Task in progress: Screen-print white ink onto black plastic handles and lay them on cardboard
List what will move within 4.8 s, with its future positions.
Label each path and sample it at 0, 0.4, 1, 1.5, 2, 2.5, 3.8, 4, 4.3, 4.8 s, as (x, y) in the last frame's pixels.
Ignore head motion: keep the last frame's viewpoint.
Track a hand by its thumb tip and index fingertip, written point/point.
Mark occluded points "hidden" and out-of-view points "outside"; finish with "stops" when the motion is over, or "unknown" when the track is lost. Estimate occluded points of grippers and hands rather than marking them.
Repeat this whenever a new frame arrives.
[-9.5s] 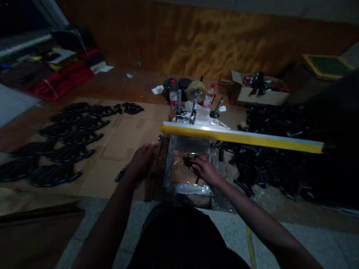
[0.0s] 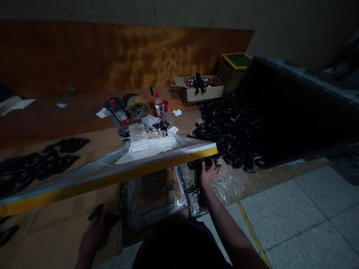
aluminium screen-printing frame: (140, 158) (140, 158) (153, 150) (160, 181) (164, 179) (164, 179) (171, 141) (171, 141) (169, 140) (167, 175)
small ink squeegee: (138, 135) (138, 135) (138, 135) (138, 135) (150, 189) (152, 185) (145, 131) stops
black plastic handle: hidden (102, 211) (94, 217) (83, 225) stops
black plastic handle: (201, 164) (205, 158) (155, 182) hidden hidden hidden hidden hidden hidden (58, 244)
black plastic handle: hidden hidden hidden hidden hidden hidden (186, 164) (162, 177) (147, 187) hidden
right hand: (205, 162)/(212, 161) (208, 160)/(209, 154) (164, 184)/(152, 183) (186, 151)/(183, 147) (163, 187)/(156, 189) (158, 187)/(151, 185) (195, 162)/(192, 161) (172, 173)/(168, 170) (161, 186)/(154, 184) (158, 158)/(157, 145)

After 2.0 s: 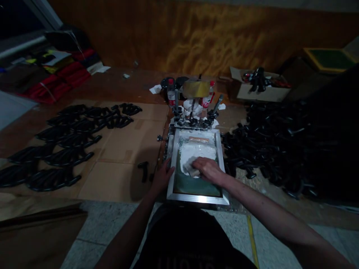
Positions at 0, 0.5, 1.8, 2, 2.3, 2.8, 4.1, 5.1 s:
aluminium screen-printing frame: (197, 164) (198, 164) (214, 132) (214, 132) (215, 131) (197, 162) (213, 139) (214, 130)
small ink squeegee: (192, 167) (193, 164) (198, 115) stops
black plastic handle: hidden hidden (227, 159) (209, 161) (193, 164) hidden (195, 165) (150, 176)
right hand: (199, 170)/(192, 169) (195, 168)/(189, 164) (231, 161)/(227, 159) (208, 162)/(204, 158) (194, 169)/(188, 164) (202, 144)/(203, 132) (220, 144)/(220, 146) (217, 157)/(212, 155)

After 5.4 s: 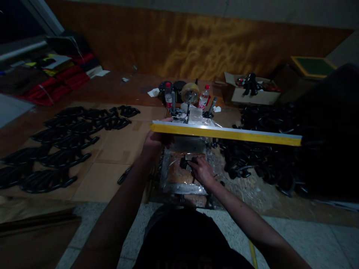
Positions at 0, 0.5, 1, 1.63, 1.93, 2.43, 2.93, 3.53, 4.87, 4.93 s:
aluminium screen-printing frame: (210, 129) (194, 162) (194, 163) (199, 157) (210, 129) (206, 132) (206, 132) (208, 133) (193, 163) (194, 164)
small ink squeegee: (196, 115) (196, 115) (189, 163) (194, 115) (194, 115) (194, 115) (194, 115) (194, 115) (189, 147) (189, 155)
black plastic handle: (188, 162) hidden hidden hidden (191, 163) (127, 176) (123, 178) (121, 182) stops
black plastic handle: hidden hidden hidden hidden hidden hidden (226, 154) (192, 162) hidden hidden
left hand: (161, 124)/(169, 127) (169, 167)/(167, 159) (169, 168)/(169, 162) (161, 154)/(167, 154) (164, 133)/(166, 126) unknown
right hand: (192, 168)/(186, 164) (206, 142)/(208, 132) (195, 169)/(191, 169) (211, 129)/(211, 123) (202, 156)/(205, 155) (209, 167)/(204, 167) (224, 161)/(220, 156) (197, 167)/(195, 155) (192, 153)/(190, 150) (193, 159)/(190, 157)

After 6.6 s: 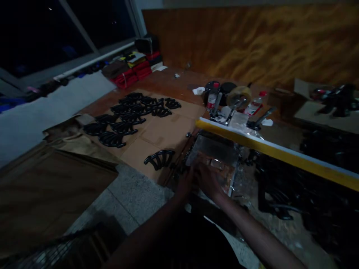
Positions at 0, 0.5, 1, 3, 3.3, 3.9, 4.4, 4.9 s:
aluminium screen-printing frame: (255, 142) (255, 142) (255, 142) (255, 142) (255, 142) (222, 173) (218, 174) (217, 174)
small ink squeegee: (238, 121) (238, 121) (238, 121) (238, 121) (238, 121) (238, 121) (214, 164) (213, 173)
black plastic handle: (164, 157) (165, 156) (165, 148) hidden hidden hidden hidden hidden
black plastic handle: (159, 158) (158, 157) (158, 145) hidden hidden hidden hidden hidden
black plastic handle: (151, 160) (151, 159) (151, 143) hidden hidden hidden hidden hidden
black plastic handle: (190, 171) (144, 164) (147, 144) hidden hidden hidden hidden hidden
black plastic handle: hidden hidden hidden (275, 201) (221, 174) hidden hidden hidden
left hand: (192, 169)/(198, 173) (150, 165)/(152, 168) (150, 147)/(147, 149) (173, 157)/(176, 153) (186, 141)/(185, 141) (193, 157)/(196, 156) (193, 165)/(194, 158) (194, 165)/(193, 159)
right hand: (197, 172)/(196, 171) (165, 161)/(167, 159) (162, 165)/(163, 160) (288, 209)/(277, 198) (226, 179)/(220, 172) (252, 169)/(253, 171) (219, 171)/(215, 169) (214, 179)/(209, 175)

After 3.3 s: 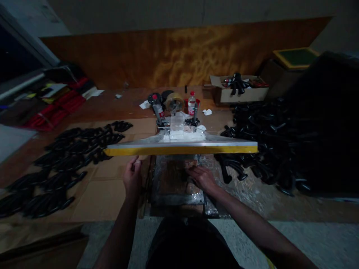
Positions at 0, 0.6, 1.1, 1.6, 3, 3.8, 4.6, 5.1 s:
aluminium screen-printing frame: (182, 143) (186, 170) (187, 171) (187, 172) (190, 142) (199, 148) (191, 171) (192, 172)
small ink squeegee: (177, 124) (177, 124) (172, 169) (174, 177) (174, 127) (174, 127) (177, 178) (174, 165)
black plastic handle: (185, 173) hidden hidden hidden (131, 181) (116, 182) stops
black plastic handle: hidden hidden hidden hidden (224, 165) (180, 172) hidden hidden
left hand: (137, 161)/(138, 160) (151, 172)/(156, 169) (160, 178)/(161, 170) (159, 178)/(160, 171) (135, 182)/(135, 183) (140, 143)/(150, 143) (160, 174)/(160, 167) (159, 173)/(158, 166)
right hand: (192, 174)/(186, 170) (205, 155)/(208, 155) (182, 171)/(180, 170) (181, 180)/(176, 179) (231, 158)/(229, 153) (183, 170)/(182, 169) (186, 179)/(183, 179) (180, 170)/(173, 164)

